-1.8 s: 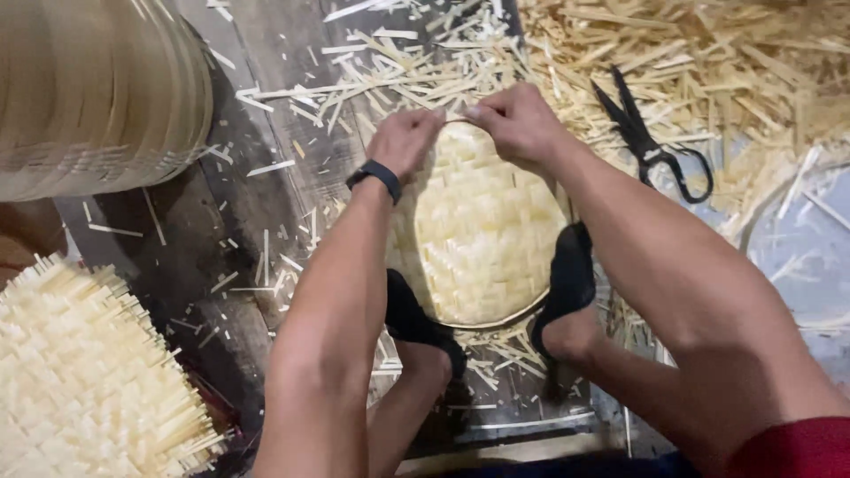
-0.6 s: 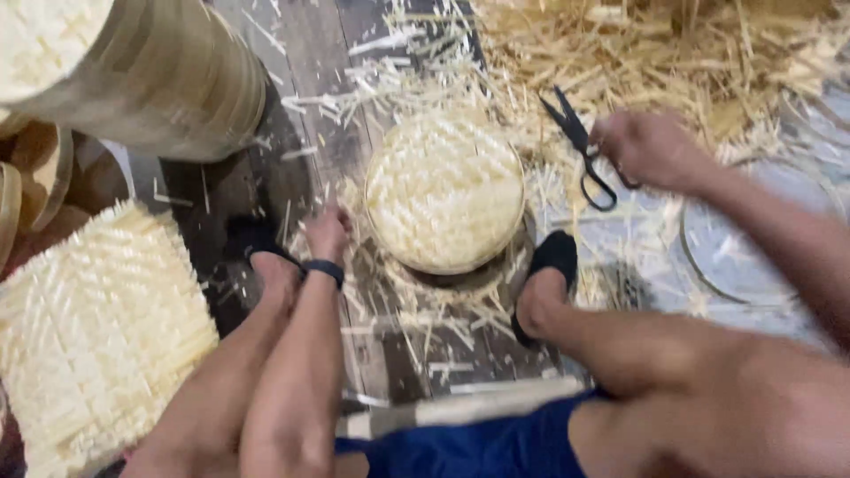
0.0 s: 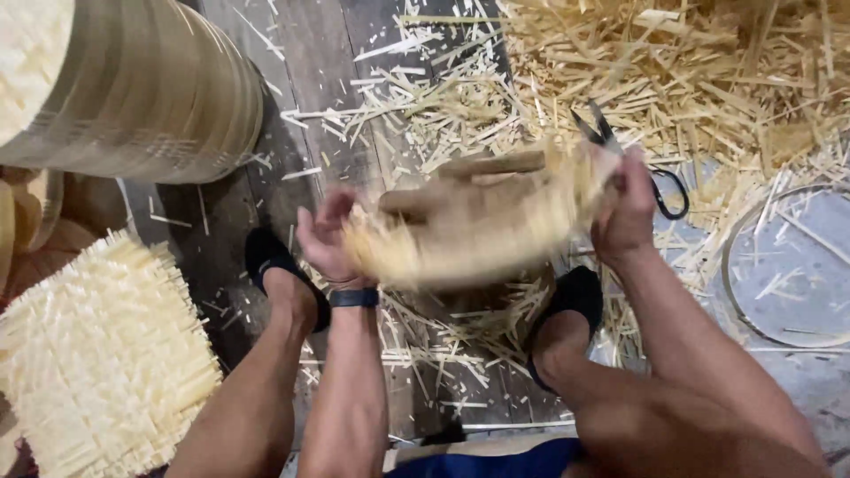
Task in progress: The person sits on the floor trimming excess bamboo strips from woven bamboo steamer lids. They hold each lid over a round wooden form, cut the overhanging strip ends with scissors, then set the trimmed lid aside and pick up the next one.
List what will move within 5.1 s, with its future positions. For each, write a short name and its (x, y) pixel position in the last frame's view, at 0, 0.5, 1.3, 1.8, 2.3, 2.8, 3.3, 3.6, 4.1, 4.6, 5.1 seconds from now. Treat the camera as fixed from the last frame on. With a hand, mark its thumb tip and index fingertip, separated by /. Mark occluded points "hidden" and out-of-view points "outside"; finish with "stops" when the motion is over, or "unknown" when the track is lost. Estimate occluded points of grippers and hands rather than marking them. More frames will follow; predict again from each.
round woven bamboo lid: (481, 232) (484, 241) (475, 253) (468, 247) (470, 245) (466, 246) stops
round wooden form: (471, 193) (482, 238) (475, 252) (468, 245) (470, 244) (466, 246) stops
black scissors: (616, 151) (616, 151) (614, 260) (575, 215) (551, 193) (541, 189) (525, 179) (558, 189) stops
left hand: (301, 213)/(329, 218) (415, 176)/(386, 151) (499, 220)/(415, 199) (510, 205)/(428, 196) (521, 225)/(450, 184) (521, 252)/(473, 187) (508, 273)/(490, 195) (495, 290)/(508, 218) (520, 253)/(463, 228) (509, 293)/(480, 233) (498, 311)/(487, 245)
right hand: (637, 148)/(597, 166) (617, 202)/(633, 189) (607, 287)/(634, 279) (590, 246)/(614, 238) (580, 226)/(608, 203) (569, 222)/(595, 191) (557, 214)/(594, 194) (594, 201)/(610, 196) (602, 203)/(622, 197) (592, 203)/(610, 197) (585, 206)/(599, 193)

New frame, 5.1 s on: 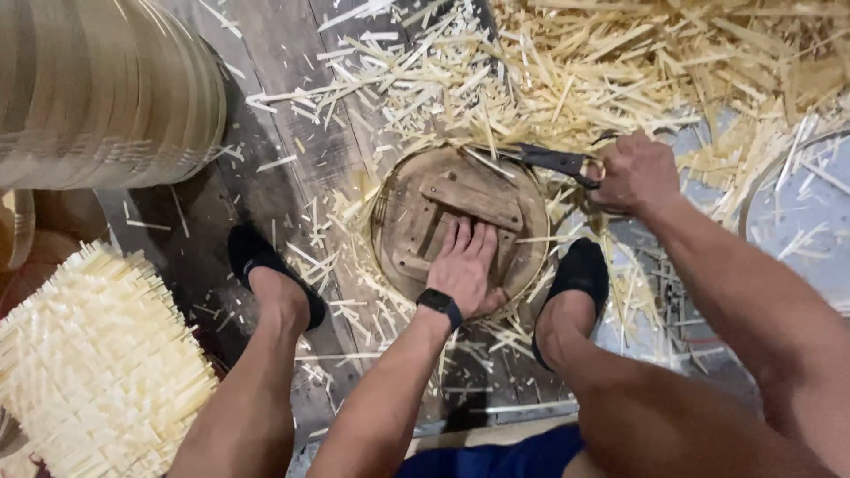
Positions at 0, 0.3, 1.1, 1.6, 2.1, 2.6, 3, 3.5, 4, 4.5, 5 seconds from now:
black scissors: (558, 161) (529, 153) (565, 199) (534, 165) (524, 164) (522, 160) (531, 155) (535, 157) (536, 156) (641, 129) (640, 136)
left hand: (502, 296)/(487, 226) (500, 291)/(488, 227) (496, 298)/(493, 237) (512, 208)/(427, 196) (520, 238)/(444, 190) (510, 261)/(465, 192) (497, 278)/(485, 201) (516, 219)/(448, 205) (516, 255)/(464, 208) (508, 263)/(470, 220) (495, 155)/(480, 155)
right hand: (595, 177)/(611, 161) (564, 188)/(590, 156) (587, 230)/(614, 209) (566, 200)/(595, 163) (555, 193)/(590, 161) (554, 186)/(575, 150) (564, 190)/(606, 171) (572, 187)/(605, 164) (568, 185)/(596, 155) (637, 165)/(668, 160) (544, 237)/(553, 242)

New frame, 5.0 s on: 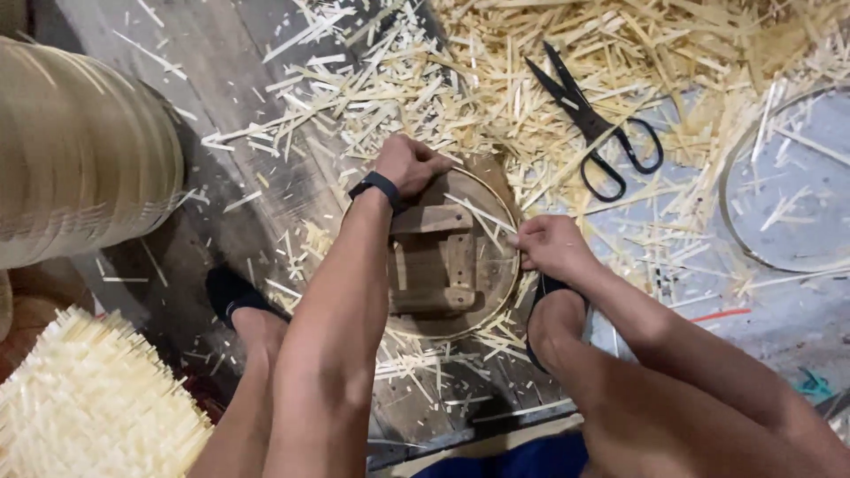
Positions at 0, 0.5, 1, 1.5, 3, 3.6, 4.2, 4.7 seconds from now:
round woven bamboo lid: (438, 252) (435, 249) (426, 255) (427, 226) (288, 175) (394, 213) (193, 110) outside
round wooden form: (436, 258) (429, 253) (422, 256) (426, 226) (507, 213) (488, 279) (432, 227) (432, 227)
left hand: (449, 165)/(435, 166) (361, 181)/(353, 194) (335, 234)/(332, 233) (376, 289)/(378, 298) (138, 221)/(202, 263) (404, 190)/(381, 171) (227, 253)/(228, 220) outside
right hand: (509, 240)/(520, 244) (561, 178)/(552, 184) (504, 271)/(512, 260) (514, 238)/(518, 228) (558, 205)/(523, 204) (530, 240)/(520, 240) (534, 238)/(531, 242) (528, 239)/(529, 252)

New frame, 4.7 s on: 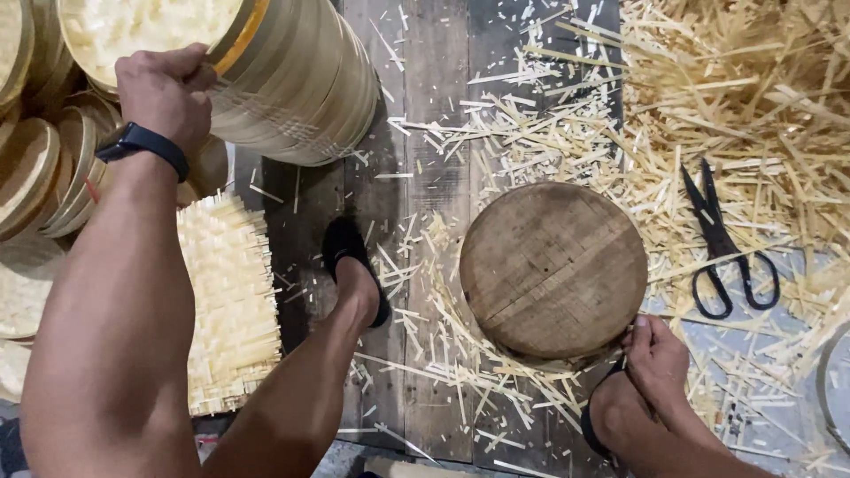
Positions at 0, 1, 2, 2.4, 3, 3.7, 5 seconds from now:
round woven bamboo lid: (159, 20) (210, 19) stops
square woven bamboo mat: (219, 303) (181, 289) (530, 144) (567, 240) (566, 244) (558, 243) (540, 226)
thin bamboo hoop: (837, 388) (837, 388) (837, 388) (837, 388) (837, 388) (837, 388) outside
left hand: (194, 81)/(199, 46) (303, 268)/(272, 262) (478, 294)/(488, 270) (483, 256)/(461, 253) (482, 263)/(465, 269) (476, 261)/(462, 256) (444, 230)/(396, 207)
right hand: (639, 318)/(630, 330) (652, 316)/(646, 329) (759, 274)/(688, 260) (699, 250)/(689, 255) (570, 300)/(573, 256) (560, 302)/(561, 259) outside

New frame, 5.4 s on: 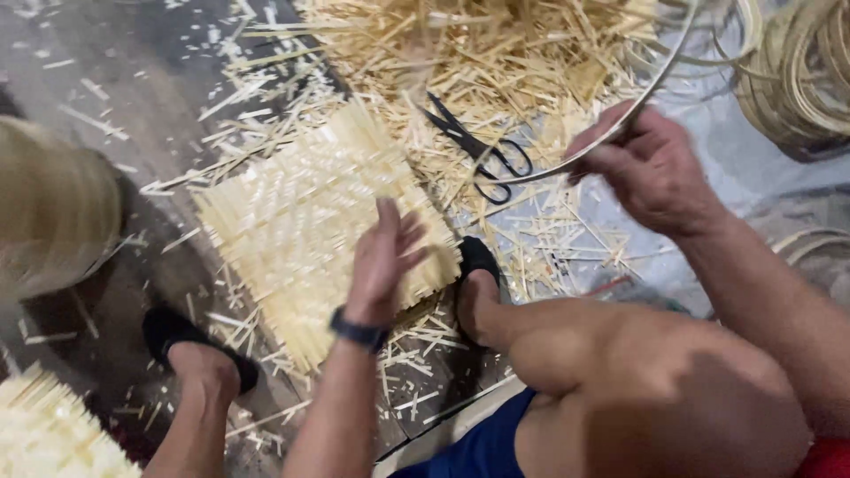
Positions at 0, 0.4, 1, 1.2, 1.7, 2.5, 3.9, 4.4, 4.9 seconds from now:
thin bamboo hoop: (571, 60) (291, 176) (253, 240) (274, 224) (244, 234) (286, 237) (279, 250) (282, 230) (285, 209)
left hand: (379, 201)/(405, 204) (163, 247)/(200, 239) (167, 282)/(196, 292) (183, 276)/(207, 290) (179, 286)/(197, 278) (246, 282)/(234, 282) (233, 256)/(208, 251) (267, 182)/(265, 173) (277, 174)/(286, 190)
right hand: (590, 151)/(587, 140) (427, 34)/(409, 86) (361, 76)/(365, 131) (391, 86)/(409, 126) (365, 152)/(365, 139) (375, 182)/(374, 173) (349, 229)/(358, 195) (343, 335)/(311, 292) (295, 165)/(303, 180)

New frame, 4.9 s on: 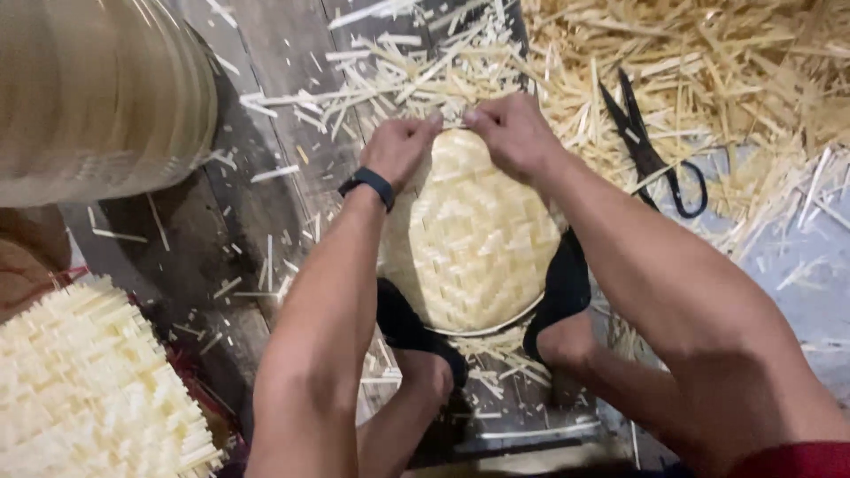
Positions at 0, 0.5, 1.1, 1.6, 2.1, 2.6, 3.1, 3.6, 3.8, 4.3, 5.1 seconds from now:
black scissors: (644, 155) (644, 155) (644, 155) (644, 155) (644, 155) (638, 217) (584, 208) (577, 182) (576, 181) (557, 177) (583, 207)
square woven bamboo mat: (471, 228) (466, 368) (466, 368) (468, 242) (468, 255) (463, 243) (464, 244) (463, 244) (466, 243) (470, 247) (470, 253)
thin bamboo hoop: (471, 228) (466, 376) (466, 376) (468, 246) (468, 255) (463, 243) (464, 244) (463, 244) (466, 243) (470, 247) (470, 253)
left hand: (439, 125)/(434, 139) (354, 189)/(350, 204) (299, 230)/(312, 243) (291, 254)/(321, 244) (381, 227)/(354, 222) (529, 252)/(480, 193) (521, 254)/(500, 199) (508, 283)/(504, 216) (508, 293)/(518, 227) (491, 311)/(524, 259) (534, 280)/(482, 231)
right hand: (470, 126)/(468, 145) (763, 155)/(767, 165) (658, 255)/(643, 250) (649, 201)/(575, 205) (620, 216)/(625, 206) (629, 246)/(641, 238) (600, 243)/(620, 223) (610, 220)/(629, 202) (600, 210)/(627, 184) (586, 211)/(619, 188) (610, 232)/(629, 232)

